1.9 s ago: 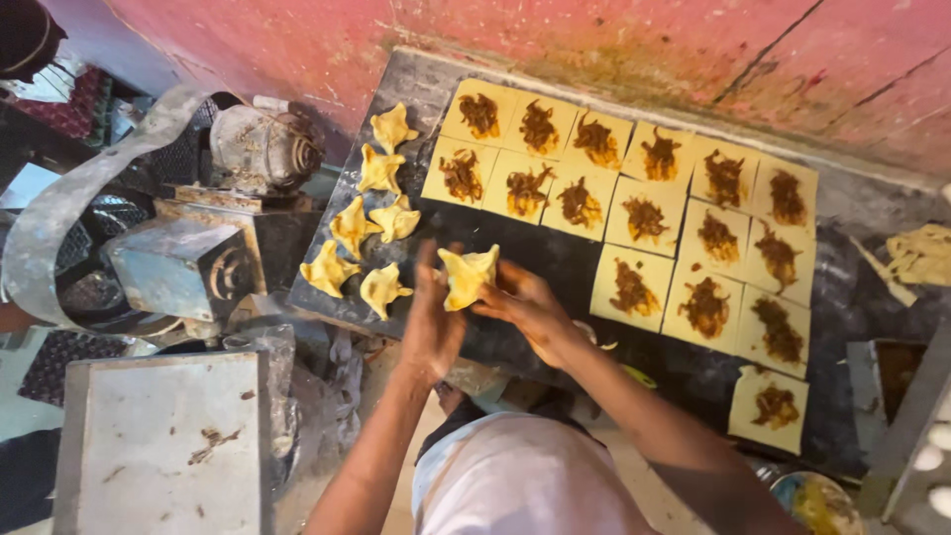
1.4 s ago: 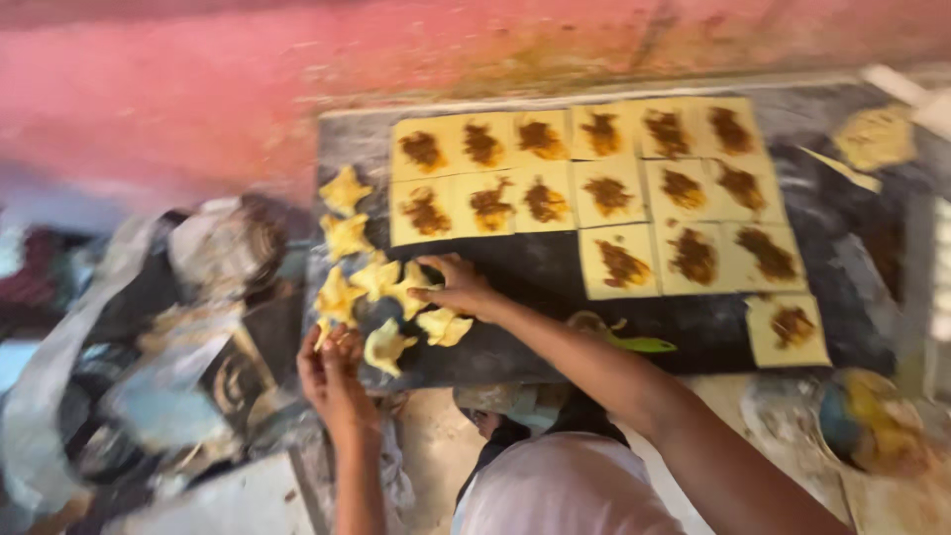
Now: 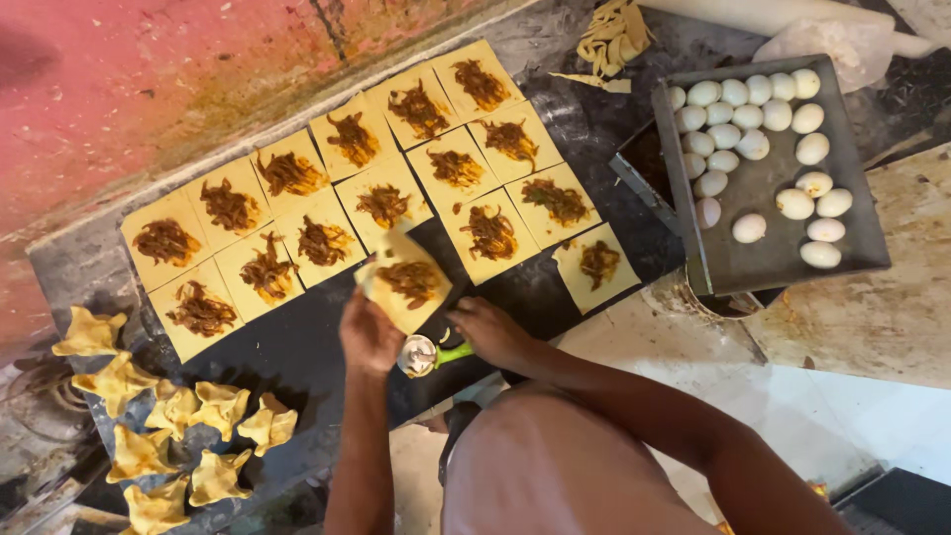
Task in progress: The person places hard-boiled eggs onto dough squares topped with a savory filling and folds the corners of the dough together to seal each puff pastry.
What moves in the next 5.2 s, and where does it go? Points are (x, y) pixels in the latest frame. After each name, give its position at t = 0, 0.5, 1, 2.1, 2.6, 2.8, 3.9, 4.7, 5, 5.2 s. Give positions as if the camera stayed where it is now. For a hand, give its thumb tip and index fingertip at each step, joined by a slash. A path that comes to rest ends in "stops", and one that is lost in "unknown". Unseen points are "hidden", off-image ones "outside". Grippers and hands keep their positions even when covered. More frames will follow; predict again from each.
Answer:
dough pastry with filling: (406, 281) (389, 324) (530, 293) (600, 210) (543, 225) (552, 231) outside outside outside outside
peeled boiled egg: hidden hidden hidden (600, 221) (692, 117) hidden hidden hidden hidden hidden
peeled boiled egg: hidden hidden hidden hidden hidden (703, 92) (335, 495) hidden hidden hidden
left hand: (357, 289)/(375, 270) (320, 315)/(346, 277) (448, 276)/(468, 264) (512, 248)/(536, 237) (427, 272)/(455, 249) (424, 281)/(467, 251) (343, 503)/(331, 462) outside/(232, 495) (253, 507)/(235, 446) (303, 455)/(281, 407)
right hand: (459, 335)/(445, 319) (462, 322)/(456, 318) (560, 255)/(556, 246) (595, 242)/(599, 202) (740, 105)/(748, 91) (707, 110)/(709, 101) (338, 477)/(329, 470) (253, 522)/(237, 483) (280, 469)/(277, 439) (322, 427)/(323, 407)

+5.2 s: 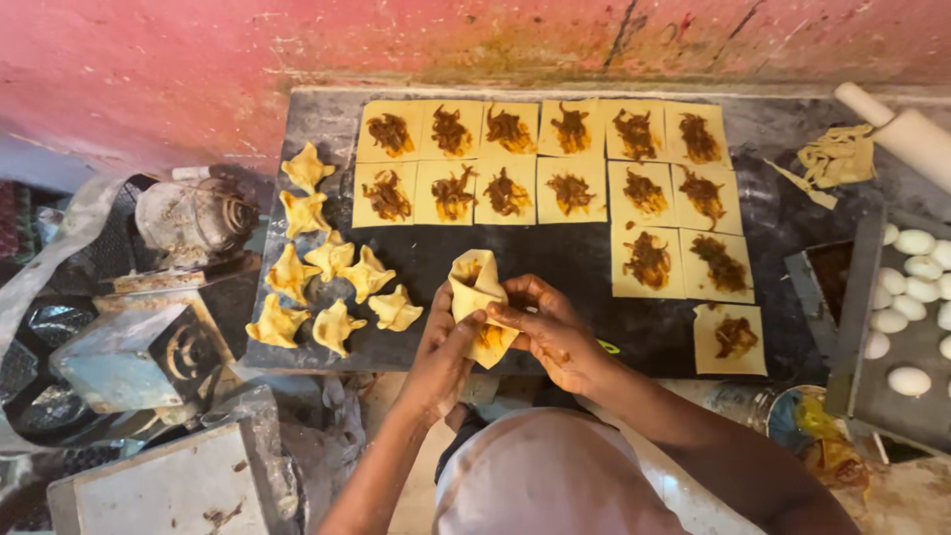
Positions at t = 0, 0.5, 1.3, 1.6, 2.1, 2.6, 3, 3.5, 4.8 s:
dough pastry with filling: (481, 306) (515, 313) (486, 303) (467, 292) (505, 278) (520, 280) (527, 279) (469, 290) (432, 315)
left hand: (479, 320)/(469, 277) (533, 317)/(530, 282) (479, 311)/(481, 272) (471, 287)/(467, 264) (507, 283)/(493, 249) (549, 286)/(541, 253) (568, 301)/(535, 253) (483, 299)/(472, 269) (623, 245)/(629, 251)
right hand: (499, 309)/(498, 297) (525, 288)/(522, 273) (491, 300)/(505, 267) (494, 320)/(507, 282) (555, 282)/(542, 250) (593, 295)/(580, 262) (587, 286)/(578, 273) (517, 315)/(502, 301) (664, 330)/(665, 319)

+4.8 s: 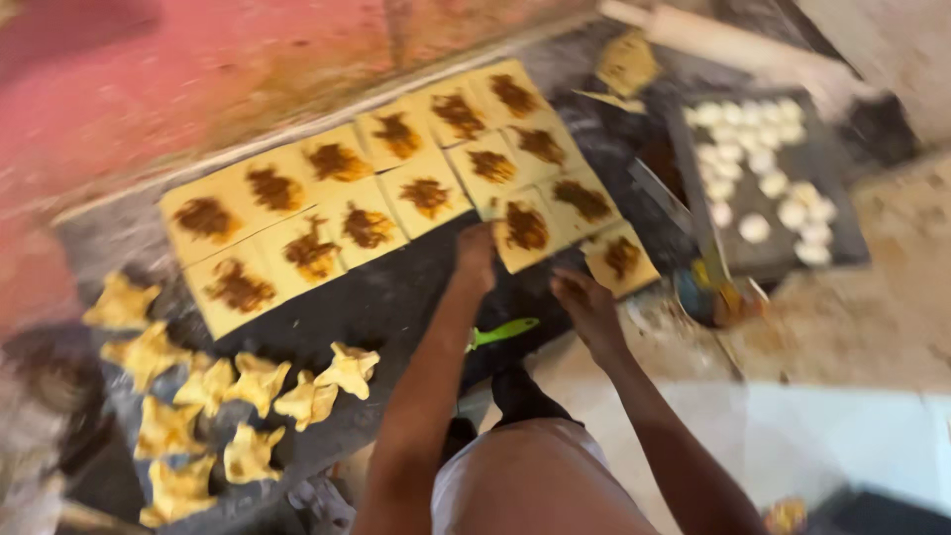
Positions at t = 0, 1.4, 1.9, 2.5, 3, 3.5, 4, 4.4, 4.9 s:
dough pastry with filling: (523, 227) (525, 251) (416, 324) (421, 287) (516, 228) (530, 262) (539, 304) (468, 376) (311, 430)
peeled boiled egg: hidden hidden hidden hidden hidden (766, 181) (533, 298) (464, 353) hidden
left hand: (493, 223)/(501, 225) (505, 231)/(509, 219) (350, 299)/(396, 254) (374, 292)/(400, 267) (438, 225)/(452, 201) (470, 275)/(480, 258) (496, 300)/(507, 276) (472, 353)/(447, 329) (342, 413)/(330, 379)
right hand: (554, 289)/(553, 276) (529, 240)/(513, 221) (436, 276)/(406, 268) (603, 190)/(583, 187) (793, 205)/(798, 190) (736, 187)/(748, 167) (542, 309)/(506, 264) (465, 333)/(446, 330) (373, 406)/(349, 393)

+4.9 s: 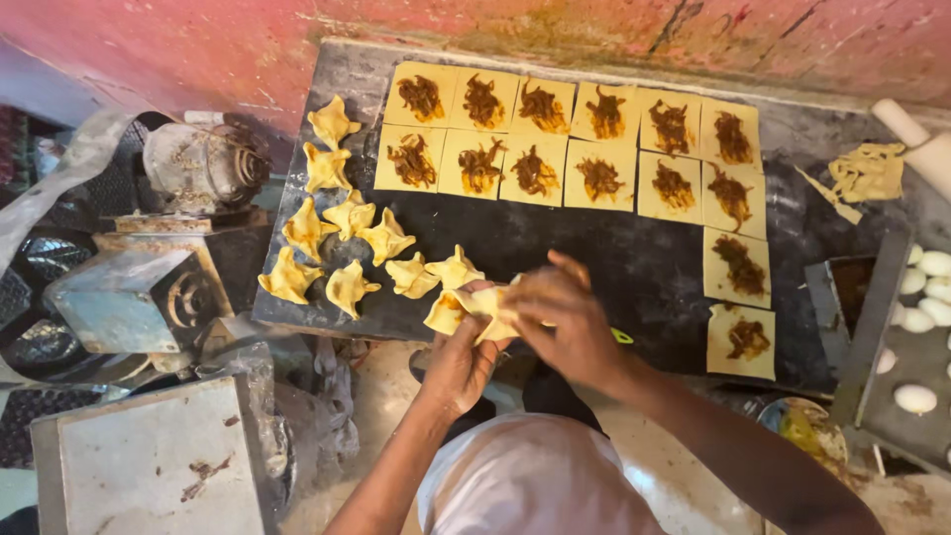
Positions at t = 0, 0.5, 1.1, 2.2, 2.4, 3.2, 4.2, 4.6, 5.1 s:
dough pastry with filling: (478, 311) (459, 309) (456, 334) (473, 298) (514, 309) (611, 314) (545, 283) (499, 287) (523, 276)
left hand: (483, 318)/(484, 286) (462, 316)/(465, 286) (468, 326)/(472, 295) (477, 304)/(480, 272) (520, 313)/(519, 280) (620, 326)/(606, 298) (555, 295)/(547, 266) (472, 290)/(472, 264) (406, 214)/(406, 211)
right hand: (511, 328)/(500, 305) (480, 314)/(474, 301) (465, 304)/(463, 286) (509, 354)/(526, 296) (533, 336)/(542, 308) (658, 332)/(650, 324) (583, 325)/(578, 304) (540, 302)/(528, 265) (539, 279)/(556, 245)

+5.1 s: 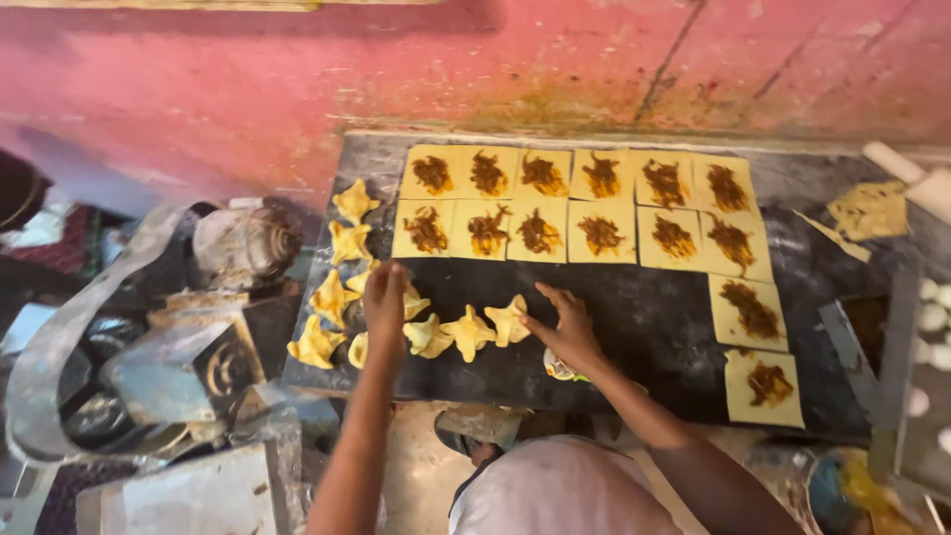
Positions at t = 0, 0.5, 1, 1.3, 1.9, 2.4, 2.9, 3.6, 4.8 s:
dough pastry with filling: (423, 229) (423, 214) (472, 198) (560, 273) (771, 358) (769, 367) (747, 359) (669, 359) (525, 319)
peeled boiled egg: outside outside outside outside outside outside (758, 348) (663, 357) hidden
left hand: (393, 270)/(395, 266) (415, 214)/(407, 210) (418, 208)/(453, 179) (490, 246)/(559, 220) (720, 299)/(792, 306) (764, 331)/(782, 338) (744, 334)/(761, 333) (691, 368)/(670, 334) (534, 344)/(532, 311)
right hand: (524, 322)/(538, 287) (658, 381)/(668, 361) (717, 381)/(722, 356) (719, 373)/(719, 350) (826, 356)/(808, 332) outside (804, 352)/(785, 328) (684, 320)/(666, 290) (550, 329)/(538, 310)

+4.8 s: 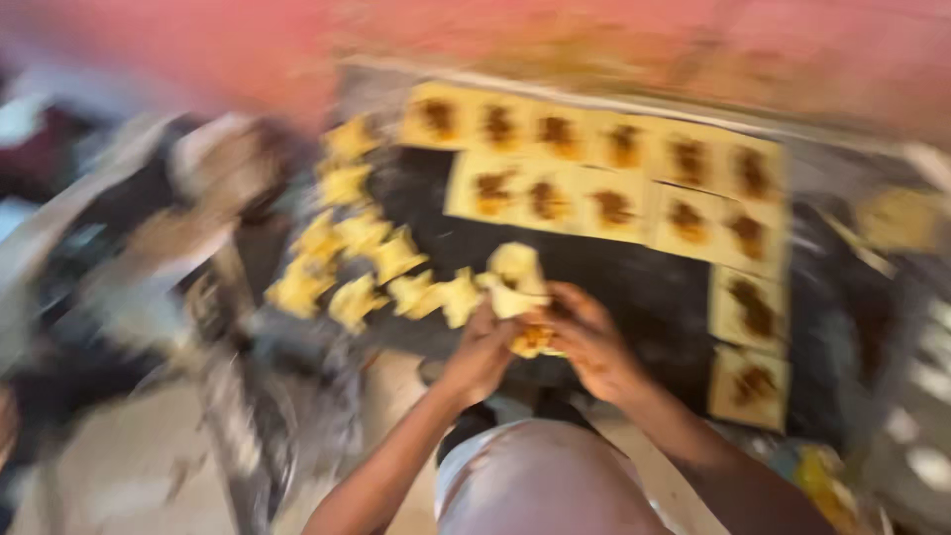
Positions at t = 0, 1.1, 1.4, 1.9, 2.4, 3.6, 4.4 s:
dough pastry with filling: (520, 297) (425, 345) (422, 346) (374, 354) (362, 350) (233, 454) (352, 439)
left hand: (524, 325)/(529, 290) (428, 350)/(424, 315) (423, 360)/(422, 324) (378, 361)/(377, 326) (362, 359)/(363, 326) (234, 456)/(223, 440) (359, 446)/(345, 429)
right hand: (544, 313)/(535, 290) (463, 337)/(458, 313) (457, 324)/(450, 304) (509, 253)/(358, 277) (509, 265)/(346, 328) (497, 265)/(347, 340) (532, 347)/(433, 369)

